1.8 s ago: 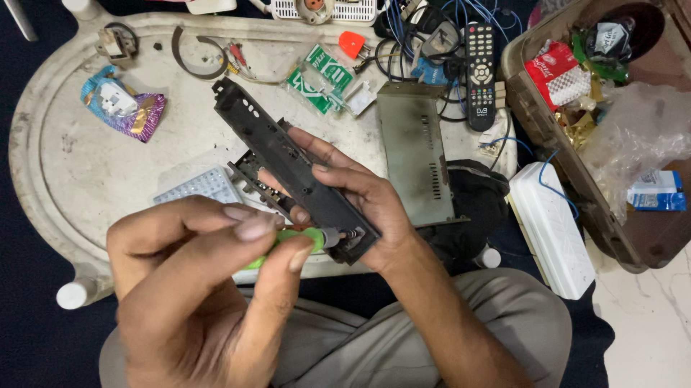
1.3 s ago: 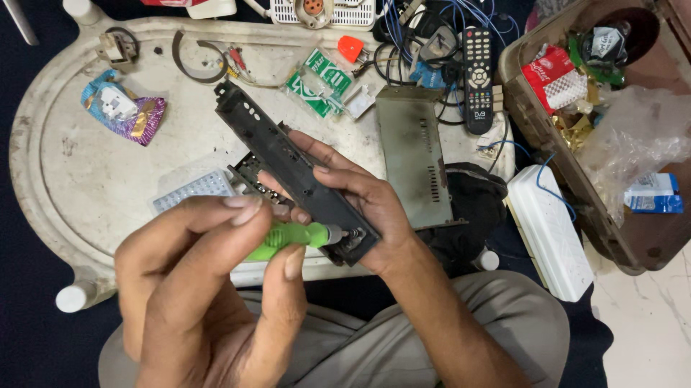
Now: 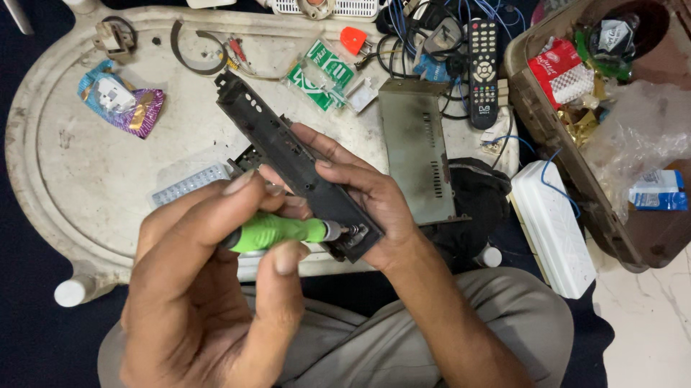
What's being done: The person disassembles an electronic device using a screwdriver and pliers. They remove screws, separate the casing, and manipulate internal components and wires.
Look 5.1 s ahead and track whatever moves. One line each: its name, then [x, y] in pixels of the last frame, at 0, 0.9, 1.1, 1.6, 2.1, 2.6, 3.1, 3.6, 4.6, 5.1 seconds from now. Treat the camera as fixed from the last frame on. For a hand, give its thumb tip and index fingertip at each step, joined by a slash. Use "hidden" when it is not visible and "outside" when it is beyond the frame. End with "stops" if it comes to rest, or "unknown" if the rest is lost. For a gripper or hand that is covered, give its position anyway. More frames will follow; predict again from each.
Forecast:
green-handled screwdriver: [302, 231] [218, 193] [228, 156] [306, 174] [284, 222] [306, 189] [303, 184] [305, 181] [298, 227] [304, 219]
long black plastic front panel: [298, 168] [302, 170] [298, 163] [313, 146] [291, 184] [316, 173] [310, 173] [315, 169] [336, 134] [333, 136]
small USB port board: [356, 234] [362, 237] [360, 239] [356, 234] [345, 261] [357, 241] [349, 239] [351, 236] [379, 223] [377, 228]
left hand: [291, 247]/[232, 192] [114, 184]/[97, 159] [129, 160]/[123, 142] [256, 162]/[246, 147] [291, 166]/[286, 143] [236, 182]/[233, 171] [189, 236]/[193, 240] [234, 204]/[229, 204] [313, 244]/[294, 200] [321, 235]/[291, 185]
right hand: [324, 167]/[290, 129] [331, 164]/[290, 134] [324, 174]/[290, 135] [332, 150]/[308, 138] [292, 195]/[273, 199] [319, 162]/[296, 156] [324, 153]/[294, 147] [332, 148]/[303, 135] [416, 113]/[340, 112] [414, 115]/[335, 119]

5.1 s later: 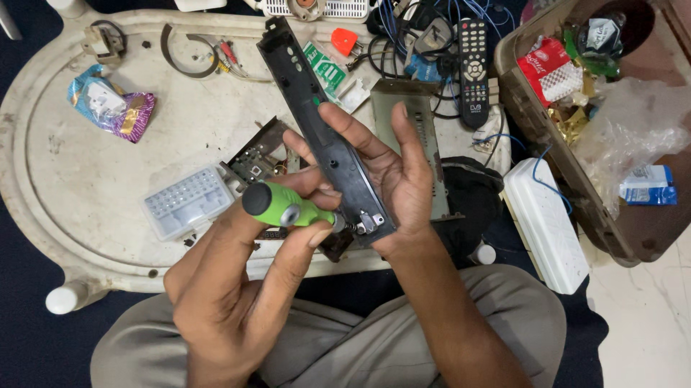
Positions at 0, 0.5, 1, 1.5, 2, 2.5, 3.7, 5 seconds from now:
green-handled screwdriver: [296, 211] [298, 214] [309, 219] [314, 228] [295, 239] [314, 239] [318, 220] [311, 230]
small USB port board: [370, 222] [369, 222] [367, 222] [367, 218] [363, 219] [359, 220] [362, 212] [350, 219]
left hand: [314, 227]/[283, 178] [325, 230]/[288, 184] [340, 232]/[302, 197] [350, 236]/[300, 208] [355, 230]/[262, 213] [340, 237]/[294, 204] [343, 258]/[321, 226] [318, 263]/[290, 227]
right hand: [404, 111]/[327, 115] [405, 111]/[326, 118] [397, 118]/[325, 118] [357, 144]/[323, 104] [352, 154]/[323, 103] [346, 159]/[316, 111] [346, 155]/[317, 111] [352, 158]/[325, 117]

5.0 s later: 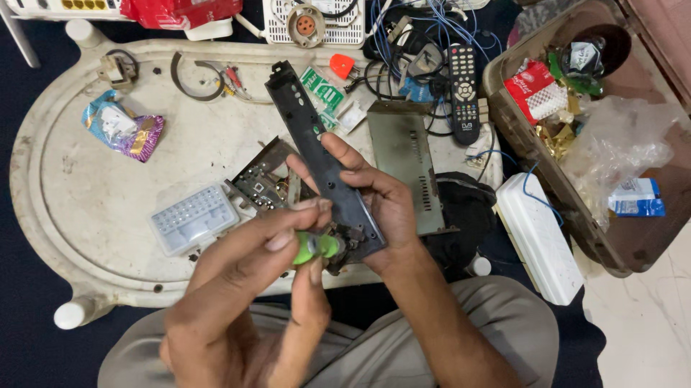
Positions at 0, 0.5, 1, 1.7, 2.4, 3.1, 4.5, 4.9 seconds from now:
green-handled screwdriver: [315, 247] [309, 261] [315, 262] [316, 268] [332, 268] [347, 270] [322, 253] [325, 251]
left hand: [322, 277]/[297, 244] [331, 273]/[288, 259] [341, 294]/[302, 266] [344, 282]/[296, 272] [360, 284]/[336, 281] [378, 281]/[344, 290] [344, 268]/[277, 264] [358, 270]/[286, 247]
right hand: [352, 180]/[327, 143] [351, 179]/[325, 139] [350, 177]/[323, 137] [348, 177]/[322, 136] [352, 176]/[324, 134] [357, 176]/[332, 135] [355, 176]/[333, 135] [359, 174]/[341, 135]

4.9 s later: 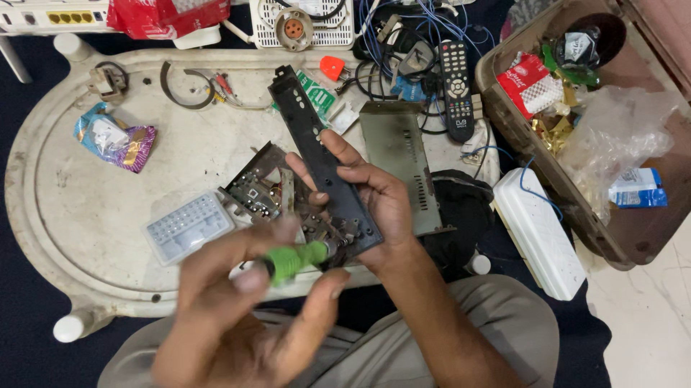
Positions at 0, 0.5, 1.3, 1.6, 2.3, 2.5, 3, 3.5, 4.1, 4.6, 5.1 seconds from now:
green-handled screwdriver: [304, 257] [267, 233] [295, 242] [308, 245] [313, 248] [305, 248] [301, 244] [337, 248] [339, 249] [328, 247] [312, 236]
long black plastic front panel: [324, 162] [324, 160] [331, 158] [335, 155] [339, 151] [339, 151] [344, 146] [353, 143] [353, 144] [350, 145] [346, 147]
small USB port board: [350, 230] [350, 229] [352, 224] [353, 221] [362, 225] [355, 218] [358, 218] [370, 221] [376, 217] [372, 218] [368, 218]
left hand: [342, 274]/[262, 254] [268, 233]/[170, 245] [351, 241]/[306, 211] [358, 245]/[317, 209] [356, 245]/[323, 208] [355, 239]/[320, 211] [352, 239]/[319, 209] [356, 244]/[337, 230] [362, 237]/[349, 219] [357, 237]/[347, 217] [354, 229]/[338, 208]
right hand: [349, 176]/[329, 137] [348, 171]/[325, 126] [354, 171]/[333, 130] [357, 170]/[337, 127] [359, 167]/[339, 123] [362, 168]/[341, 127] [366, 167]/[343, 126] [371, 167]/[353, 126] [372, 164]/[354, 124] [370, 166]/[351, 127] [369, 168]/[348, 126]

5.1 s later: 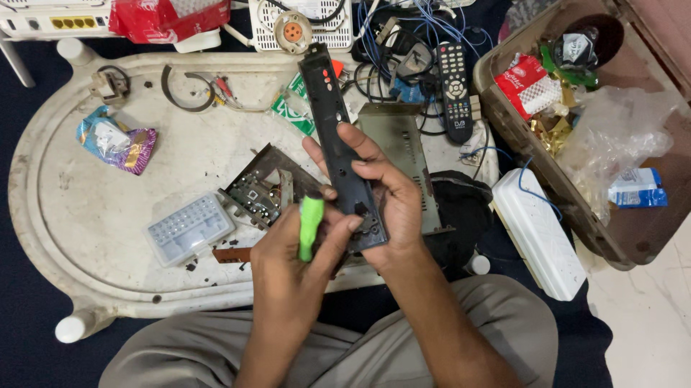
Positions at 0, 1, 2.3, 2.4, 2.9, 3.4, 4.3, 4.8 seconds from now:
green-handled screwdriver: [308, 237] [205, 252] [249, 237] [245, 233] [169, 213] [145, 220] [276, 232] [278, 233]
long black plastic front panel: [341, 149] [334, 171] [340, 146] [342, 144] [341, 145] [339, 141] [339, 130] [345, 143]
small USB port board: [363, 219] [354, 237] [311, 214] [306, 211] [206, 192] [192, 207] stops
left hand: [349, 230]/[334, 209] [229, 252]/[210, 256] [303, 226]/[300, 185] [297, 227]/[293, 184] [208, 202]/[195, 199] [182, 199]/[167, 195] [333, 232]/[311, 193] [337, 244]/[318, 201]
right hand: [364, 169]/[343, 128] [354, 182]/[331, 145] [359, 171]/[338, 128] [362, 171]/[345, 125] [360, 172]/[365, 99] [360, 173]/[354, 101] [361, 173]/[360, 104] [385, 163]/[330, 133]

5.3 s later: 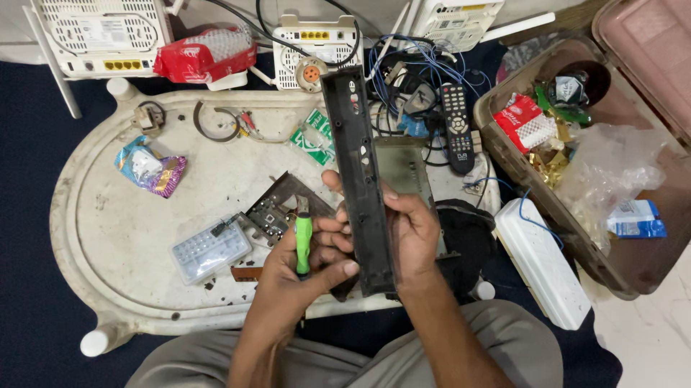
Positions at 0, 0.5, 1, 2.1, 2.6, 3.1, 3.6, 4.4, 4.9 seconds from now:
green-handled screwdriver: [303, 250] [302, 235] [288, 220] [244, 230] [236, 228] [200, 228] [261, 229] [254, 222] [255, 222]
long black plastic front panel: [360, 180] [372, 181] [351, 182] [372, 192] stops
orange display circuit board: [246, 274] [246, 274] [246, 274] [246, 274] [272, 283] [279, 223] [253, 213] [225, 186] [226, 181]
left hand: [349, 268]/[339, 226] [304, 231]/[304, 213] [290, 223]/[279, 206] [236, 222]/[233, 211] [231, 220]/[226, 210] [213, 223]/[203, 210] [283, 219]/[279, 214] [266, 208]/[274, 201] [262, 210]/[277, 201]
right hand: [394, 191]/[345, 179] [388, 181]/[368, 171] [370, 193]/[366, 176] [301, 268]/[314, 254] [301, 282]/[301, 262] [330, 231]/[324, 219] [328, 244]/[325, 222] [315, 262]/[315, 202] [310, 257]/[316, 198]

